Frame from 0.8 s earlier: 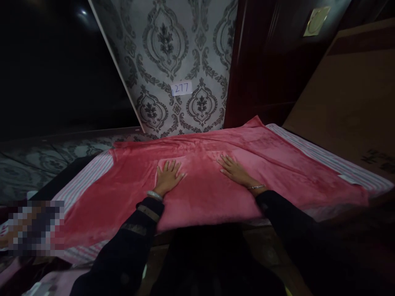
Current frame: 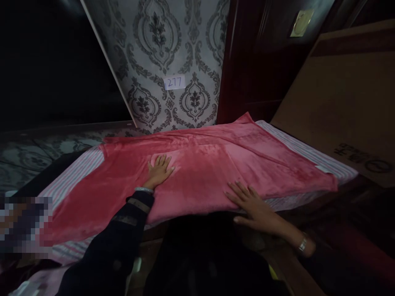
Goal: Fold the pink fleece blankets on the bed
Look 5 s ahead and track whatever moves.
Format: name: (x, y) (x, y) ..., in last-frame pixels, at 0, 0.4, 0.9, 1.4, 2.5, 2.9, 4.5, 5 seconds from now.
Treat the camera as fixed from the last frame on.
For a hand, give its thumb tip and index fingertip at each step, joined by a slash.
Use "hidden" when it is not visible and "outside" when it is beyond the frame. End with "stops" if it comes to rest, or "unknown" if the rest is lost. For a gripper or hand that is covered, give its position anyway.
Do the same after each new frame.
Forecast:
folded pink fleece blanket: (196, 181) (196, 181) (196, 181) (196, 181) (196, 181) (196, 181) (189, 177) (198, 159)
left hand: (173, 167)/(170, 157) (168, 168)/(167, 159) (165, 170)/(165, 162) (176, 161)/(173, 150) (194, 151)/(192, 146) (193, 156)/(194, 151) (153, 168)/(152, 162) (161, 140)/(159, 134)
right hand: (231, 217)/(223, 191) (182, 199)/(175, 181) (170, 252)/(156, 225) (208, 168)/(204, 153) (192, 162)/(191, 152) (190, 179)/(188, 165) (226, 160)/(223, 158) (243, 141)/(238, 137)

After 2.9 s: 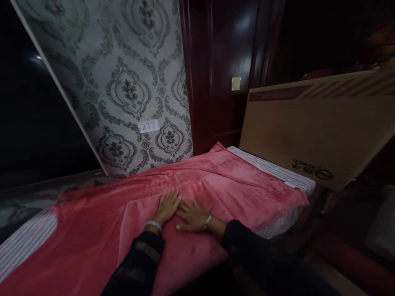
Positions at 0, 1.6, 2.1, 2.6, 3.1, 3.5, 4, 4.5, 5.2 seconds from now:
folded pink fleece blanket: (179, 232) (174, 231) (181, 207) (167, 199) (174, 225) (170, 224) (176, 213) (177, 217) (177, 217)
left hand: (178, 198)/(178, 190) (129, 228)/(128, 219) (137, 192)/(135, 183) (125, 197)/(113, 185) unknown
right hand: (176, 230)/(173, 210) (210, 198)/(207, 195) (221, 176)/(216, 171) (203, 178)/(200, 171) (214, 196)/(212, 195) (208, 198)/(207, 200) (215, 192)/(213, 184) (136, 264)/(125, 254) (135, 279)/(119, 268)

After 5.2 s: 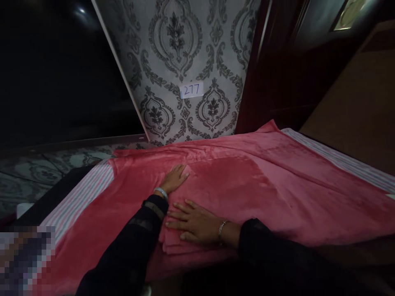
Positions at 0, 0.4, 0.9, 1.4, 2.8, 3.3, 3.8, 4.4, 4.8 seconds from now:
left hand: (188, 173)/(186, 165) (184, 169)/(181, 162) (211, 183)/(212, 169) (209, 183)/(210, 169) (224, 165)/(220, 157) (255, 192)/(259, 181) (254, 176)/(253, 165) (256, 179)/(256, 173) (218, 190)/(214, 175)
right hand: (179, 239)/(164, 225) (178, 240)/(165, 225) (196, 230)/(185, 213) (195, 229)/(186, 213) (222, 219)/(210, 203) (245, 231)/(229, 214) (236, 214)/(227, 196) (238, 213)/(228, 198) (247, 184)/(240, 174)

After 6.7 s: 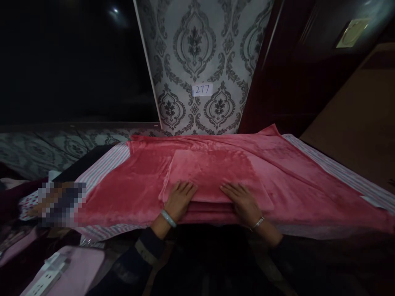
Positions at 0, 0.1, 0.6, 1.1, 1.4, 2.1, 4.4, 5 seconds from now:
left hand: (187, 197)/(199, 187) (186, 198)/(198, 188) (191, 188)/(196, 175) (182, 190)/(189, 184) (187, 154)/(191, 150) (187, 155)/(185, 151) (175, 152)/(176, 156) (178, 152)/(177, 157)
right hand: (235, 198)/(218, 186) (237, 199)/(219, 187) (200, 189)/(196, 173) (194, 195)/(187, 182) (175, 187)/(170, 172) (175, 193)/(170, 182) (247, 152)/(247, 154) unknown

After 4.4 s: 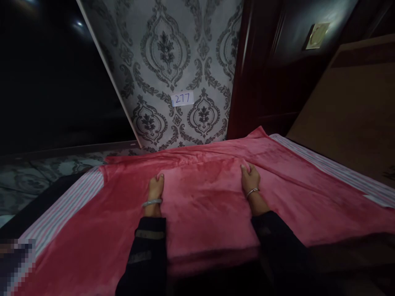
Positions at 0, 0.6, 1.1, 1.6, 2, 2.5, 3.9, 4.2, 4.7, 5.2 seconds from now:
folded pink fleece blanket: (204, 201) (204, 199) (209, 202) (211, 202) (213, 205) (210, 207) stops
left hand: (161, 174)/(163, 178) (163, 176)/(163, 180) (167, 222)/(165, 211) (158, 227)/(151, 216) (149, 229)/(143, 218) (210, 227)/(197, 203) (172, 233)/(164, 216) (193, 227)/(186, 204) (200, 228)/(190, 206) (201, 203)/(202, 188)

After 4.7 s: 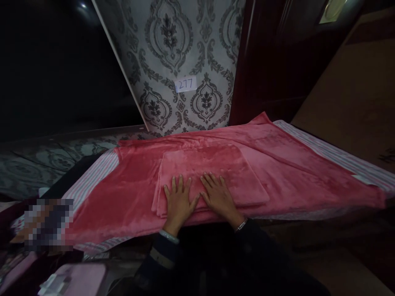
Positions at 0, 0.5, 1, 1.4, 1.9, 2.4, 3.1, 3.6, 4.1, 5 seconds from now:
left hand: (198, 194)/(191, 178) (199, 176)/(201, 164) (215, 169)/(213, 155) (220, 178)/(217, 162) (211, 198)/(218, 184) (190, 202)/(187, 183) (169, 202)/(174, 195) (239, 159)/(241, 153) (239, 166)/(241, 157) (232, 209)/(234, 186)
right hand: (203, 191)/(200, 178) (203, 194)/(198, 182) (202, 151)/(196, 148) (200, 157)/(197, 154) (192, 154)/(190, 150) (174, 167)/(171, 159) (192, 229)/(180, 211) (222, 180)/(215, 169) (223, 190)/(217, 177) (210, 171)/(203, 162)

